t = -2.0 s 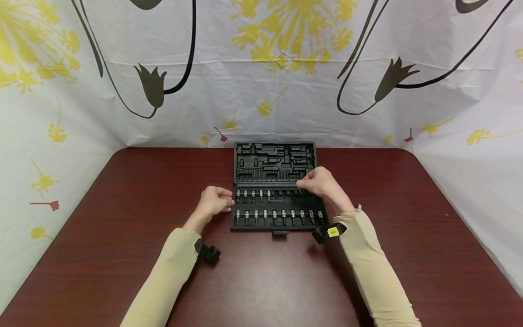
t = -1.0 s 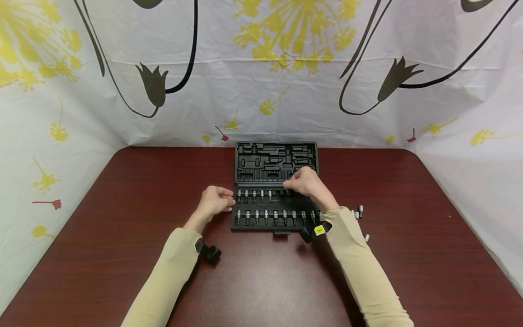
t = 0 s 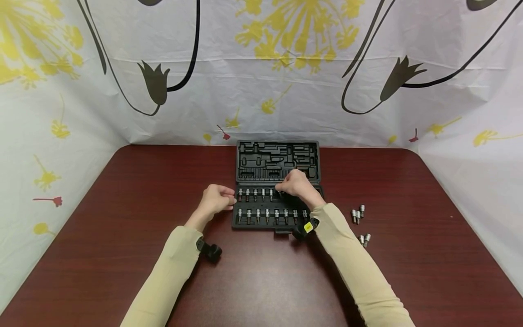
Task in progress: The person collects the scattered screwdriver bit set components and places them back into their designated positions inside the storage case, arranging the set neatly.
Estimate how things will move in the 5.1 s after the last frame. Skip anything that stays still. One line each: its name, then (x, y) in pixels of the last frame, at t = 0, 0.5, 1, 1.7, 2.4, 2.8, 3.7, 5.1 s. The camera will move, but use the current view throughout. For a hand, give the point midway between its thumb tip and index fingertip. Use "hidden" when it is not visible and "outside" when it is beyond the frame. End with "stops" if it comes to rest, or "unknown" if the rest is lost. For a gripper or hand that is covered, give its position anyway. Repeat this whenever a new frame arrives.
right hand: (287, 188) (285, 189) (286, 192) (288, 191) (300, 189) (304, 192) (326, 193) (366, 205)

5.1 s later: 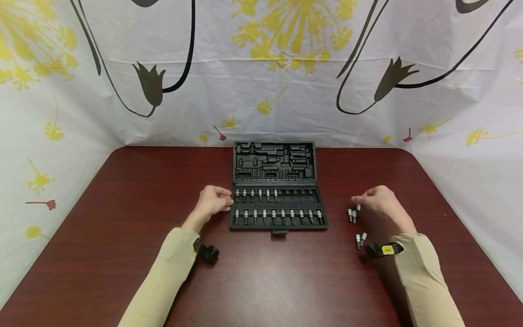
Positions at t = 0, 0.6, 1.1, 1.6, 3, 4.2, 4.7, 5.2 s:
silver socket bit: (358, 210) (358, 211) (358, 209) (354, 203) (321, 190) (299, 187) (292, 188) (286, 191)
right hand: (362, 204) (367, 210) (364, 209) (361, 202) (329, 186) (309, 183) (301, 183) (294, 185)

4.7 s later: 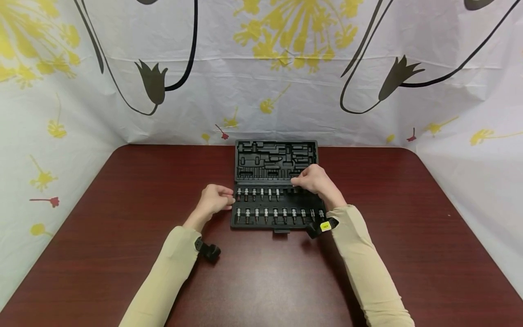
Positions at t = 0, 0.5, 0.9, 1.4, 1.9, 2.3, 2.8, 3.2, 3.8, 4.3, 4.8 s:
silver socket bit: (294, 187) (289, 191) (286, 193) stops
right hand: (303, 183) (296, 185) (293, 187) (292, 188) (293, 192) (295, 190) (295, 188) (303, 186) (310, 191) (318, 190) (329, 193)

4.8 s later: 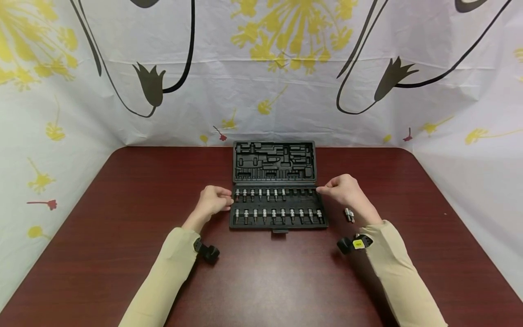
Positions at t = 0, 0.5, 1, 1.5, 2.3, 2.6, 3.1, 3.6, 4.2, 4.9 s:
silver socket bit: (352, 216) (352, 216) (352, 216) (352, 216) (354, 216) (355, 216) (351, 205) (336, 198) (323, 194) (308, 192)
right hand: (326, 192) (336, 195) (349, 199) (358, 209) (361, 215) (363, 212) (362, 204) (347, 196) (333, 190) (316, 188)

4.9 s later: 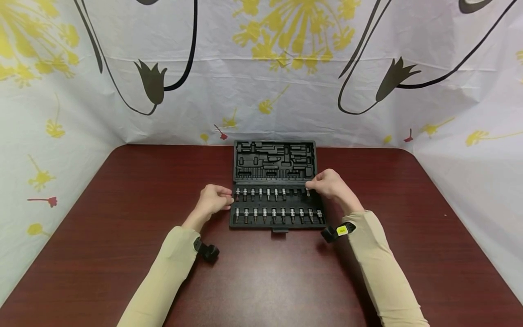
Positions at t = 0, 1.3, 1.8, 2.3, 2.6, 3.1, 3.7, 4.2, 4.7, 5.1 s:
silver socket bit: (308, 192) (291, 193) stops
right hand: (317, 188) (299, 188) (301, 188) (301, 189) (305, 190) (314, 188) (333, 195) (350, 203) (358, 213) (358, 215)

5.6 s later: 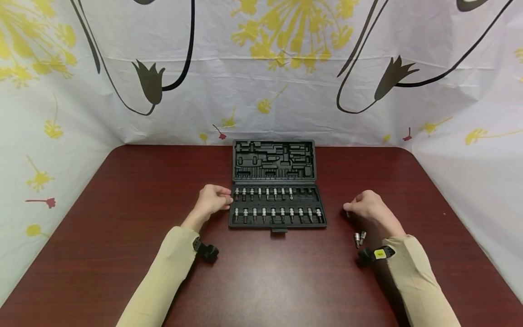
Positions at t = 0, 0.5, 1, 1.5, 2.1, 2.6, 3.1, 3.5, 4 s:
silver socket bit: (346, 212) (334, 205) (323, 200) (308, 195) (298, 193) stops
right hand: (354, 211) (341, 203) (330, 198) (317, 191) (305, 191) (307, 191) (307, 189) stops

